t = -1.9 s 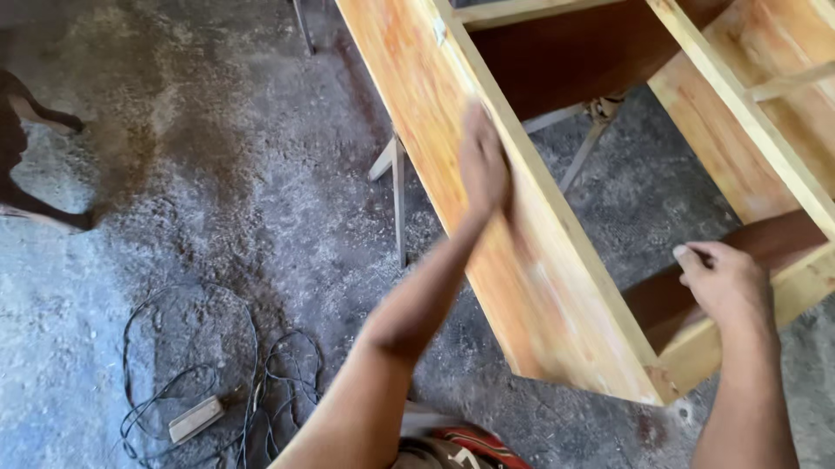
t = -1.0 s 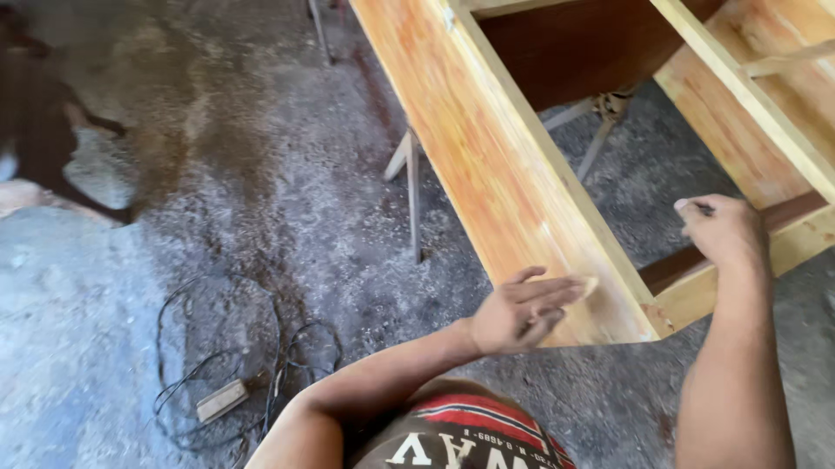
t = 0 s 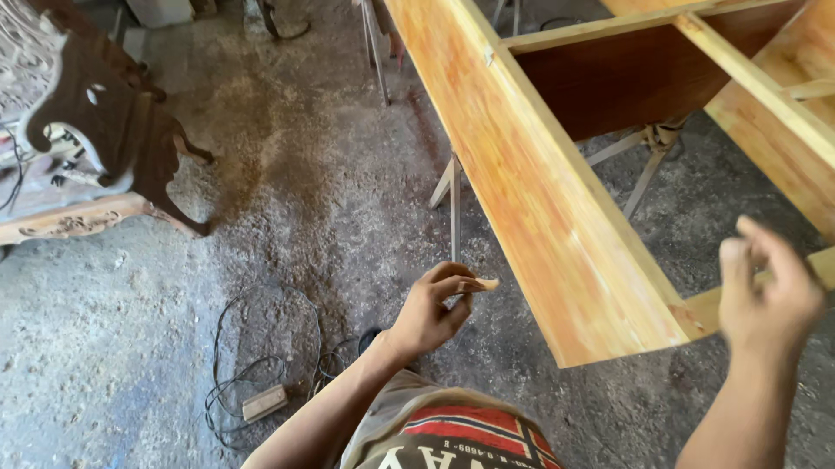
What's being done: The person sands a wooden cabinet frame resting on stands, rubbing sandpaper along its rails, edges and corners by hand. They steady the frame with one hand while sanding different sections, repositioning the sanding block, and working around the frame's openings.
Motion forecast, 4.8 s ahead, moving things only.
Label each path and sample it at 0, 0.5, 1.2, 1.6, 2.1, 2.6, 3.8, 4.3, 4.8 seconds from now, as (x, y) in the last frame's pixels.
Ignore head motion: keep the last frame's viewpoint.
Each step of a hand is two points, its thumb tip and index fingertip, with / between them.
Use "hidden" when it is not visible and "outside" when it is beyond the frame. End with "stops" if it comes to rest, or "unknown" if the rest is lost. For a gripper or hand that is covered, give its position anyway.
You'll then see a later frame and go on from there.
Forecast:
folded piece of sandpaper: (478, 285) (452, 237) (521, 199) (573, 174) (531, 118) (509, 74) (530, 110) (583, 182) (549, 145)
left hand: (467, 296)/(475, 285) (442, 246)/(450, 238) (477, 170)/(494, 127) (520, 13)/outside (531, 41)/(529, 3) (531, 45)/(523, 17) (534, 39)/(522, 23) (533, 38)/(522, 22) (535, 41)/(523, 29)
right hand: (732, 243)/(741, 229) (438, 256)/(467, 219) (508, 201)/(516, 201) (562, 172)/(564, 167) (519, 116)/(521, 112) (509, 89)/(513, 80) (512, 97)/(512, 93) (551, 169)/(558, 155) (524, 126)/(535, 109)

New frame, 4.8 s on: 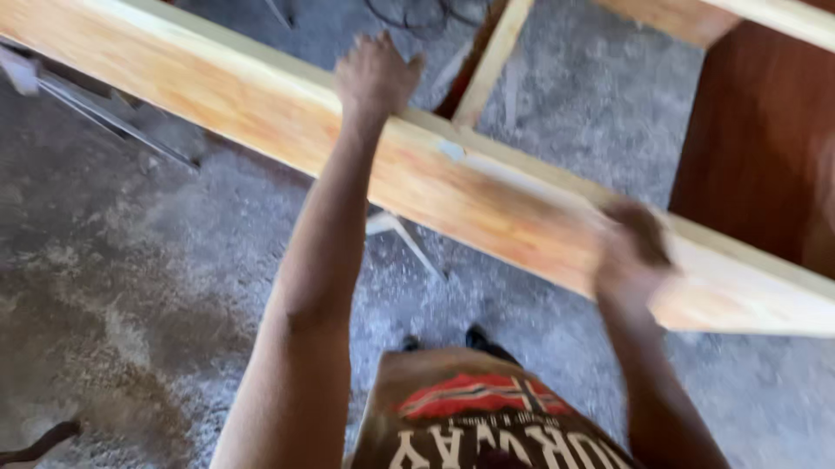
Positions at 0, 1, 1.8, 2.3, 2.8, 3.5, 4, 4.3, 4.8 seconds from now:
folded piece of sandpaper: (633, 221) (562, 139) (565, 168) (555, 163) (564, 169) (515, 145) (507, 74) (503, 67) (613, 200)
left hand: (419, 53)/(381, 41) (418, 53)/(374, 19) (411, 56)/(373, 43) (411, 56)/(376, 49) (408, 52)/(386, 54) (412, 51)/(384, 53) (411, 52)/(383, 59) (415, 52)/(386, 55) (408, 53)/(374, 56)
right hand: (556, 201)/(563, 178) (579, 173)/(572, 152) (554, 194)/(552, 179) (536, 192)/(518, 174) (532, 177)/(515, 161) (470, 167)/(466, 140) (493, 133)/(480, 132) (487, 114)/(475, 120) (580, 219)/(560, 197)

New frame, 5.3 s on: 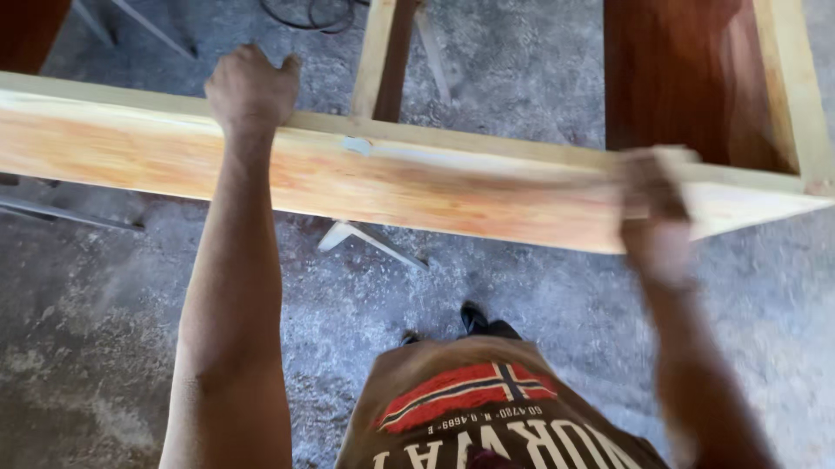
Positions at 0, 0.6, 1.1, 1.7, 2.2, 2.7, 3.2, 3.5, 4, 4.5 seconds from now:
folded piece of sandpaper: (663, 159) (798, 186) (802, 177) (817, 173) (802, 160) (762, 144) (814, 157) (795, 156) (764, 145) (810, 140)
left hand: (294, 56)/(255, 64) (302, 65)/(264, 66) (247, 94)/(226, 53) (638, 93)/(587, 59) (613, 99)/(560, 92) (586, 86)/(537, 86) (580, 90)/(536, 92) (578, 91)/(534, 88) (593, 85)/(535, 87) (585, 88)/(530, 77)
right hand: (636, 181)/(631, 162) (760, 184)/(744, 177) (753, 201)/(740, 190) (772, 204)/(773, 192) (756, 188)/(749, 182) (747, 192)/(733, 187) (773, 188)/(759, 183) (758, 192)/(746, 185) (747, 194)/(739, 182) (768, 181)/(749, 170)

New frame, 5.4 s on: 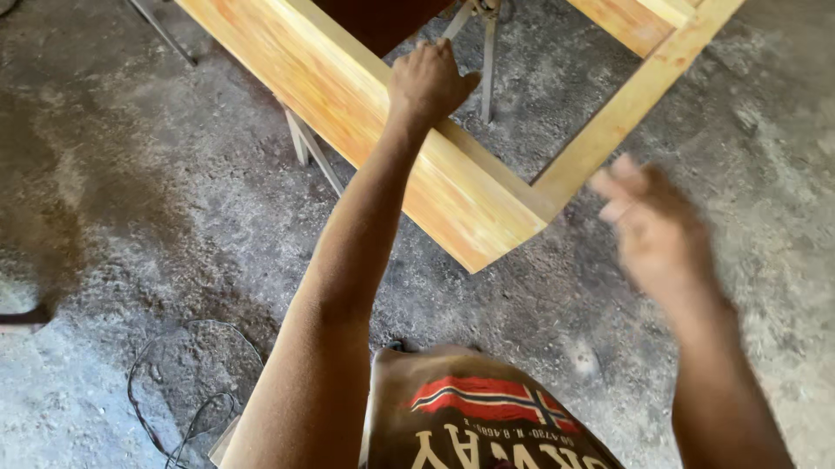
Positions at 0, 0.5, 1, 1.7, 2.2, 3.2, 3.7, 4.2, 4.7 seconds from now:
folded piece of sandpaper: (618, 175) (669, 101) (566, 160) (597, 128) (611, 130) (505, 192) (518, 162) (487, 165) (527, 139)
left hand: (478, 76)/(438, 57) (472, 74)/(437, 50) (454, 71)/(421, 55) (443, 67)/(413, 41) (595, 146)/(549, 100) (514, 206)/(488, 178) (529, 184)/(504, 155) (513, 175)/(495, 167) (546, 146)/(538, 117)
right hand: (615, 201)/(601, 188) (607, 141)/(602, 129) (553, 181)/(542, 174) (584, 170)/(571, 165) (620, 177)/(607, 159) outside outside outside outside

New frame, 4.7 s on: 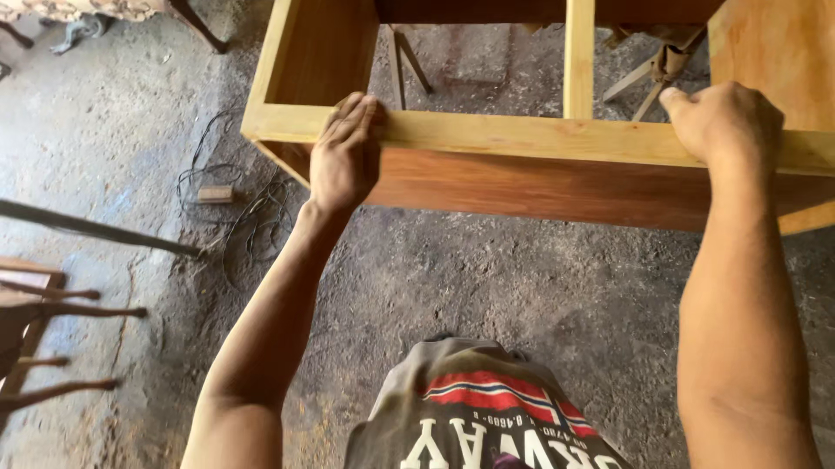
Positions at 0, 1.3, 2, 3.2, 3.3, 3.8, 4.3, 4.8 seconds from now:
folded piece of sandpaper: (368, 109) (431, 128) (407, 115) (430, 115) (371, 111) (432, 129) (549, 141) (599, 133)
left hand: (389, 135)/(404, 108) (431, 149)/(441, 123) (411, 156)/(430, 122) (423, 149)/(443, 132) (416, 137)/(434, 129) (443, 152)/(455, 142) (523, 157)/(543, 135) (570, 157)/(579, 126)
right hand: (670, 91)/(692, 111) (673, 82)/(687, 105) (683, 90)/(707, 111) (671, 102)/(692, 113) (681, 100)/(695, 113) stops

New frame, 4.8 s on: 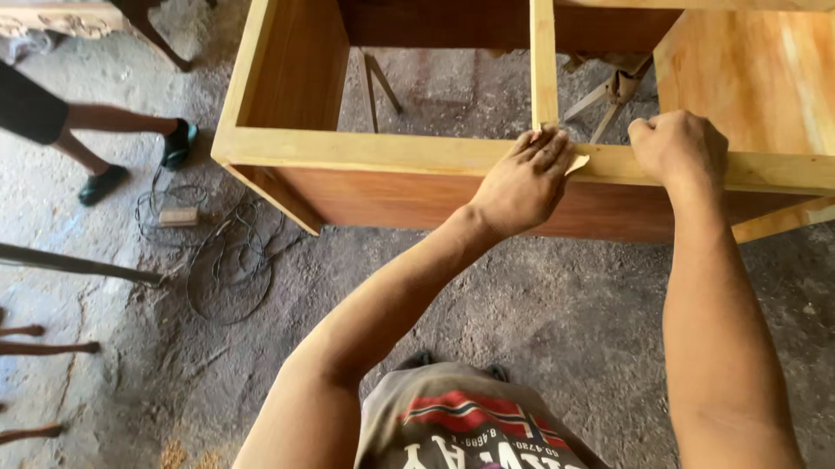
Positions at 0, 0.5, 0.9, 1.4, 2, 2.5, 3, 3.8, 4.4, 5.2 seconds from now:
folded piece of sandpaper: (568, 154) (542, 162) (534, 119) (338, 131) (492, 169) (543, 69) (531, 4) (503, 12) (336, 119) hidden
left hand: (543, 177)/(548, 147) (537, 182)/(553, 157) (522, 140)/(507, 150) (378, 135)/(386, 129) (483, 196)/(489, 166) (457, 138)/(435, 108) (446, 128)/(413, 95) (349, 111)/(328, 71) (298, 175)/(276, 102) (142, 133)/(152, 98)
right hand: (642, 121)/(644, 136) (634, 122)/(638, 138) (635, 120)/(641, 131) (627, 111)/(630, 114) (487, 189)/(485, 156) (562, 71)/(527, 61) (535, 1)/(530, 7) (507, 18)/(498, 6) (332, 119)/(338, 111) (119, 88)/(104, 63)

